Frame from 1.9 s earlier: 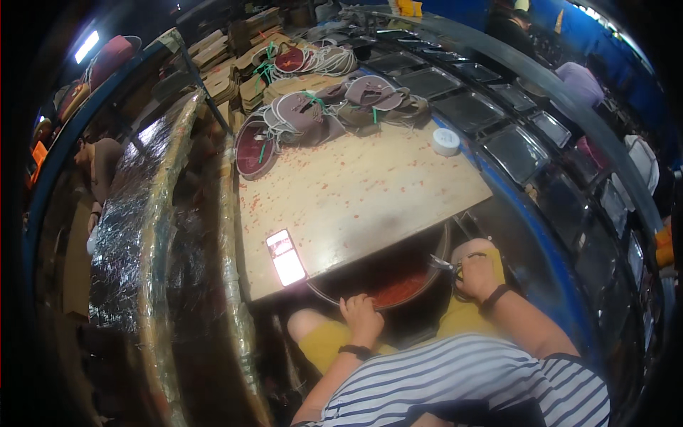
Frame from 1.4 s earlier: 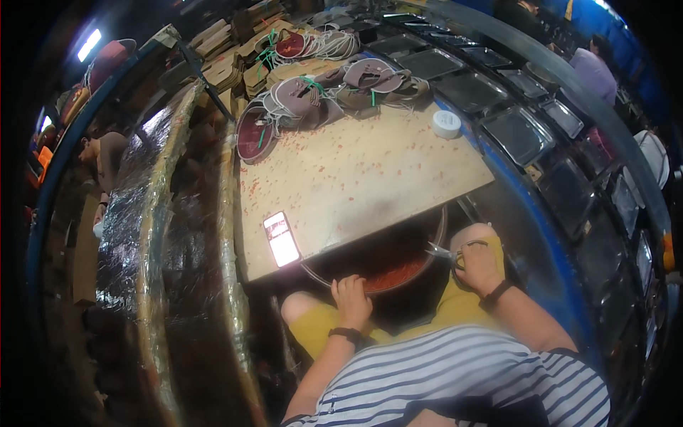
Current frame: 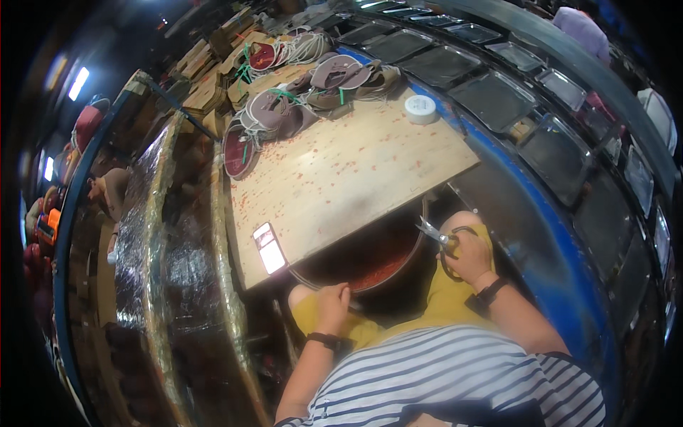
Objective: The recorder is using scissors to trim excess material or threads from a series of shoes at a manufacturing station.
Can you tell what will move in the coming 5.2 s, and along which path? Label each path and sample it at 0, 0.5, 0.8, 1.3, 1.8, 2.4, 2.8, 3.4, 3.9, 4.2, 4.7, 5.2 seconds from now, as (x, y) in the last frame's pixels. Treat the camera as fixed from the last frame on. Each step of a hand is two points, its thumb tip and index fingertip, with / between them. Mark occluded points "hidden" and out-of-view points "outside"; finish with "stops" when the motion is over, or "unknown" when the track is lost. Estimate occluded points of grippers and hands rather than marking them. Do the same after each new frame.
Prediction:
metal scissors: (440, 238) (433, 239) (429, 237) (428, 239) (428, 237) (429, 235) (429, 236) (432, 223) (422, 225) (420, 224) (485, 220) (634, 305)
pair of brown loafers with orange soles: hidden hidden hidden (648, 318) (648, 318) (648, 318) (648, 318) (648, 318) (648, 318) (648, 318) (648, 318) (647, 292)
left hand: (346, 292)/(346, 283) (329, 283)/(335, 270) (333, 284)/(334, 272) (333, 284)/(336, 278) (340, 282)/(340, 275) (341, 283)/(341, 276) (342, 283)/(343, 276) (344, 277)/(344, 272) (357, 258)/(357, 255) (350, 250)/(349, 248) (333, 255)/(332, 254) (345, 252)/(343, 252)
right hand: (441, 256)/(455, 237) (435, 257)/(449, 239) (432, 253)/(445, 237) (431, 254)/(444, 238) (433, 253)/(445, 236) (433, 252)/(445, 236) (434, 251)/(446, 235) (429, 244)/(442, 228) (423, 246)/(435, 228) (422, 246)/(434, 229) (481, 236)/(485, 224) (631, 311)/(632, 310)

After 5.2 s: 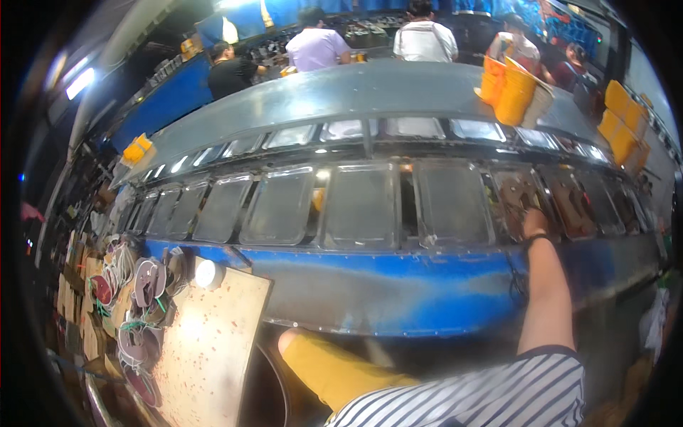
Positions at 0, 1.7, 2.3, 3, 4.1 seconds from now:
metal scissors: (527, 206) (283, 410) (261, 423) (278, 407) (303, 394)
pair of brown loafers with orange soles: (520, 203) (252, 419) outside outside outside
left hand: (261, 408)/(261, 408) (270, 409)/(274, 413) outside outside outside/(258, 426)
right hand: (530, 214)/(529, 211) (295, 412)/(285, 405) outside/(273, 418) (284, 419)/(293, 401) (315, 405)/(321, 387)

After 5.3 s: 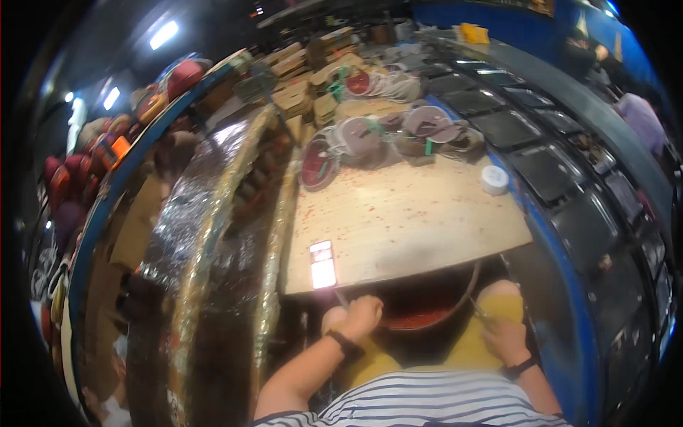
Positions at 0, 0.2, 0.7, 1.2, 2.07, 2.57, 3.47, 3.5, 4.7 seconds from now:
metal scissors: (481, 316) (485, 318) (612, 339) hidden (634, 344) (455, 279) (465, 310) (462, 311) (440, 310)
pair of brown loafers with orange soles: hidden hidden hidden hidden (640, 355) (468, 278) (410, 301) (405, 302) (395, 327)
left hand: (378, 306)/(379, 306) (393, 327)/(394, 327) (386, 325)/(384, 326) (378, 318)/(372, 320) (423, 314)/(417, 309) (391, 325)/(383, 315) (390, 302)/(391, 306) (386, 303)/(390, 306) (374, 330)/(383, 327)
right hand: (480, 332)/(496, 326) (485, 332)/(499, 326) (604, 349)/(605, 346) unknown

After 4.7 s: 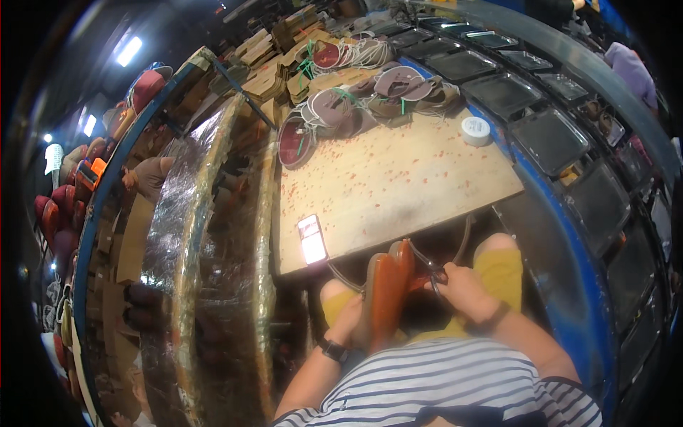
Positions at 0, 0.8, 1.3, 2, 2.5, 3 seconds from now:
metal scissors: (433, 271) (425, 299) (442, 295) (496, 269) (494, 271) (499, 268)
pair of brown loafers with orange soles: (387, 294) (357, 273) (368, 268) (300, 221) hidden hidden
left hand: (370, 299)/(379, 295) (351, 269)/(361, 268) (363, 272)/(368, 273) (326, 251)/(310, 256) (321, 247)/(320, 249) (391, 277)/(386, 284)
right hand: (427, 285)/(448, 278) (425, 317)/(445, 304) (441, 314)/(459, 302) (491, 283)/(508, 278) (487, 283)/(505, 278) (496, 280)/(510, 281)

